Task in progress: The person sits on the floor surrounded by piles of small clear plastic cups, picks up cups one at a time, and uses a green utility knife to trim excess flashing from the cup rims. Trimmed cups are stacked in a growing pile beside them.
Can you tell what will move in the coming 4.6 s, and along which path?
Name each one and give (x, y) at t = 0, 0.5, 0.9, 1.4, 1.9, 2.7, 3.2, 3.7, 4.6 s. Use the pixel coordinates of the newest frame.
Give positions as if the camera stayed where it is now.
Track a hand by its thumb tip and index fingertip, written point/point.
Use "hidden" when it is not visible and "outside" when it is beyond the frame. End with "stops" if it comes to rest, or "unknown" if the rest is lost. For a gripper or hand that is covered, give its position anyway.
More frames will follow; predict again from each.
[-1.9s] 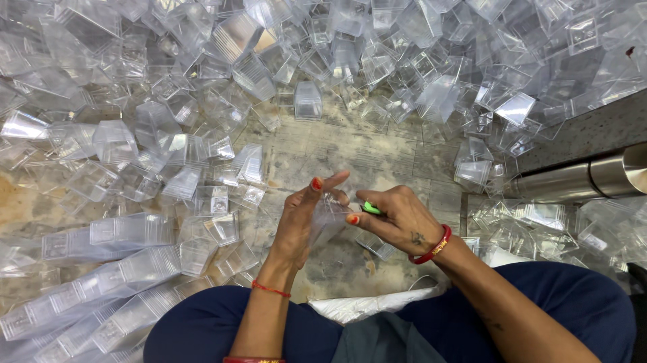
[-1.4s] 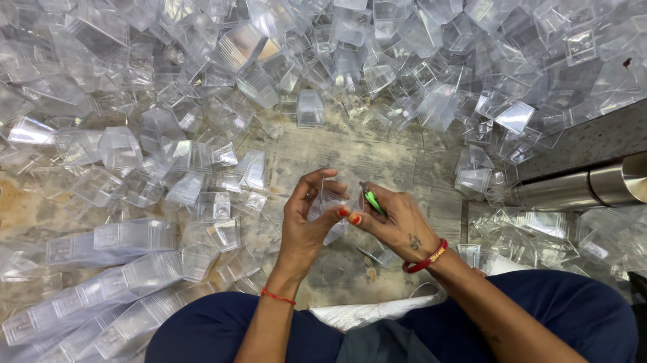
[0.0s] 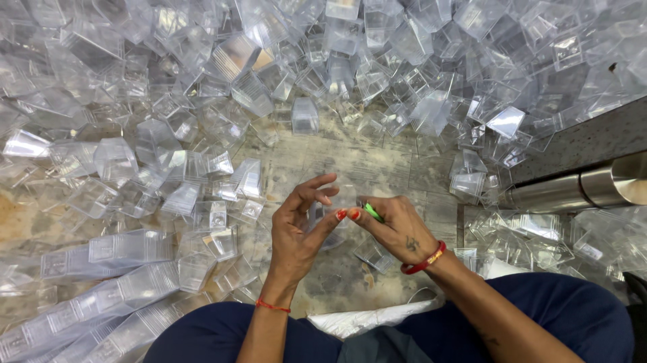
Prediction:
green utility knife: (371, 211) (405, 151) (507, 149) (411, 207) (406, 199) (394, 192) (385, 216) (383, 212) (378, 214)
growing stack of clear plastic cups: (330, 220) (317, 235) (324, 235) (343, 234) (360, 238) (355, 233) (345, 242) (343, 235) (344, 226)
short stack of clear plastic cups: (430, 112) (430, 112) (437, 116) (389, 234) (393, 224) hidden hidden hidden hidden
left hand: (342, 215)/(331, 201) (299, 198)/(320, 191) (306, 199)/(328, 197) (363, 229)/(367, 209) (387, 254)/(371, 202) (360, 220)/(360, 199) (322, 207)/(354, 208) (321, 201)/(354, 203) (329, 201)/(344, 190)
right hand: (351, 210)/(369, 223) (380, 156)/(395, 156) (439, 114)/(451, 97) (391, 224)/(383, 201) (385, 219)/(387, 214) (384, 195)/(368, 204) (372, 246)/(376, 227) (359, 246)/(374, 224) (352, 229)/(372, 229)

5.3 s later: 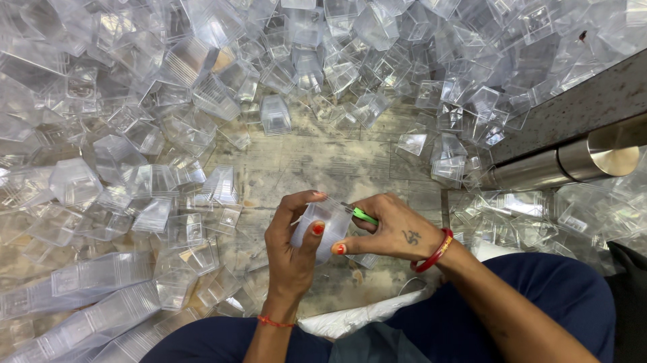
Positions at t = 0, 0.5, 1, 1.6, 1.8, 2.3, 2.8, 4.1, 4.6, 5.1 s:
green utility knife: (363, 216) (359, 213) (351, 221) (349, 217) (349, 217) (347, 220) hidden (307, 139) (408, 173) (404, 235)
growing stack of clear plastic cups: (321, 228) (314, 223) (309, 221) (307, 222) (307, 222) (305, 221) (310, 229) (283, 230) (307, 230) (331, 240)
few nested clear plastic cups: (275, 115) (275, 115) (275, 115) (275, 115) (275, 115) (275, 115) (275, 115) (266, 114) (360, 164) (366, 195)
left hand: (321, 222)/(318, 198) (314, 216)/(306, 193) (313, 215)/(298, 194) (310, 214)/(297, 193) (311, 213)/(296, 193) (311, 208)/(295, 190) (278, 196)/(310, 189) (242, 217)/(266, 198) (276, 204)/(300, 189) (308, 206)/(336, 195)
right hand: (339, 252)/(380, 235) (330, 242)/(373, 232) (329, 233)/(354, 235) (324, 230)/(352, 233) (324, 229)/(353, 233) (324, 224)/(343, 229) (364, 172)/(366, 205) (276, 129)/(268, 120) (376, 151)/(370, 149) (389, 170)/(365, 170)

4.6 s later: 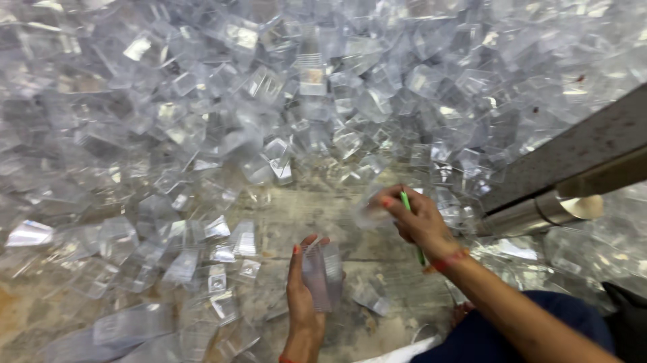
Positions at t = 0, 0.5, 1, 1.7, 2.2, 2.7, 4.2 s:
green utility knife: (411, 219) (413, 277) (380, 241) (386, 246) (377, 253) (380, 260) (374, 256)
growing stack of clear plastic cups: (322, 275) (346, 284) (353, 274) (343, 285) (343, 286) (341, 284) (336, 262)
few nested clear plastic cups: (371, 212) (379, 239) hidden hidden hidden hidden hidden
left hand: (294, 250)/(315, 237) (325, 251)/(348, 241) (359, 265)/(347, 237) (324, 254)/(342, 239) (324, 256)/(351, 245) (323, 253)/(346, 241) (341, 260)/(326, 230)
right hand: (382, 201)/(377, 199) (394, 217)/(373, 218) (380, 233)/(357, 237) (368, 261)/(380, 262) (363, 285)/(372, 265) (362, 274)/(381, 279) (355, 262)/(371, 271)

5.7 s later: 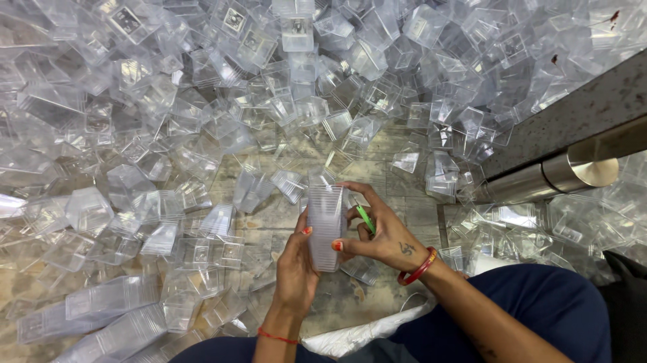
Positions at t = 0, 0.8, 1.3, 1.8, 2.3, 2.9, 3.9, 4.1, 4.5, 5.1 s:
green utility knife: (365, 218) (367, 218) (376, 211) (381, 211) (381, 211) (373, 215) (375, 208) (372, 211) (394, 200) (406, 190)
growing stack of clear plastic cups: (325, 226) (335, 235) (340, 228) (342, 227) (342, 224) (337, 228) (338, 218) (336, 220) (352, 197) (372, 168)
small clear plastic cup: hidden hidden hidden hidden hidden hidden hidden hidden (317, 228) (316, 245)
left hand: (304, 231)/(318, 206) (320, 230)/(339, 216) (326, 235)/(327, 204) (332, 239)/(320, 194) (326, 236)/(310, 194) (330, 235)/(307, 194) (324, 236)/(306, 201) (323, 237)/(304, 204) (314, 236)/(318, 209) (311, 233)/(312, 234)
right hand: (338, 248)/(339, 187) (342, 221)/(353, 209) (352, 214)/(357, 201) (351, 224)/(360, 198) (350, 226)/(359, 193) (345, 236)/(363, 192) (341, 230)/(353, 197) (339, 235)/(354, 204) (357, 206)/(376, 182) (371, 183)/(390, 171)

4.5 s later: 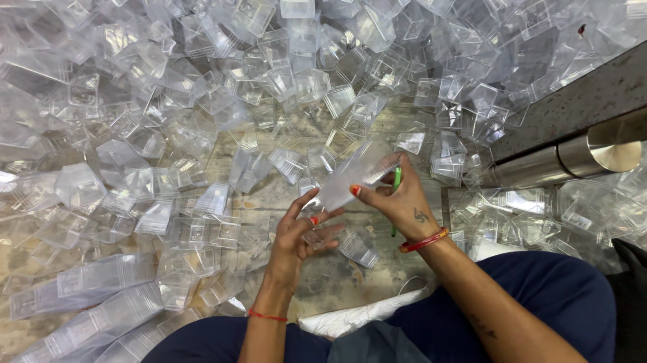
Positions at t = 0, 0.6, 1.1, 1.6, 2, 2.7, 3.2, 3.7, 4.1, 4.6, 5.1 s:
green utility knife: (396, 184) (409, 173) (419, 163) (273, 337) (270, 342) (260, 340) (305, 285) (394, 168) (401, 167) (401, 164) (389, 174)
growing stack of clear plastic cups: (352, 179) (374, 150) (382, 145) (234, 326) (231, 333) (220, 332) (267, 272) (356, 162) (368, 149) (364, 152) (348, 174)
small clear plastic cup: (315, 211) (314, 228) (308, 267) hidden hidden hidden hidden hidden (326, 265) (318, 268) (302, 275)
left hand: (311, 219)/(316, 191) (308, 216)/(310, 216) (318, 279)/(298, 268) outside outside/(174, 362) outside/(177, 362) (252, 281)/(247, 274) (317, 206)/(322, 196) (331, 284)/(312, 268) (326, 282)/(301, 253) (325, 278)/(309, 253)
right hand: (357, 189)/(377, 164) (373, 165)/(392, 152) (379, 158)/(403, 145) (227, 349)/(261, 320) (224, 355)/(259, 329) (215, 353)/(250, 324) (276, 274)/(304, 253) (359, 171)/(376, 155) (368, 161)/(386, 149) (365, 164)/(385, 146) (354, 181)/(368, 157)

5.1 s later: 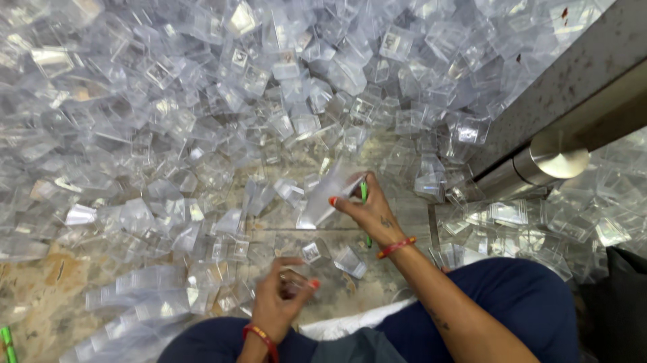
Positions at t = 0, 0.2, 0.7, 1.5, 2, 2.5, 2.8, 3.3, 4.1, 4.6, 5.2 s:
green utility knife: (364, 194) (351, 206) (339, 220) (340, 222) (338, 224) (334, 227) (335, 226) (332, 228) (333, 229) stops
growing stack of clear plastic cups: (329, 196) (320, 212) (311, 230) (313, 236) (312, 237) (310, 240) (310, 239) (308, 241) stops
small clear plastic cup: (294, 283) (306, 267) hidden hidden hidden hidden hidden hidden hidden hidden hidden
left hand: (313, 286)/(302, 265) (319, 274)/(310, 258) (306, 250)/(305, 226) (293, 242)/(306, 221) (295, 245)/(307, 223) (295, 252)/(305, 225) (295, 247)/(306, 225) (295, 248)/(305, 226) (298, 242)/(306, 233) (299, 243)/(305, 236) (298, 244)/(305, 240)
right hand: (332, 201)/(347, 181) (323, 218)/(332, 190) (317, 241)/(313, 194) (323, 243)/(315, 199) (321, 245)/(313, 201) (318, 249)/(309, 201) (319, 249)/(310, 201) (316, 251)/(308, 202) (314, 251)/(307, 203) (315, 253)/(306, 204) (314, 258)/(302, 207)

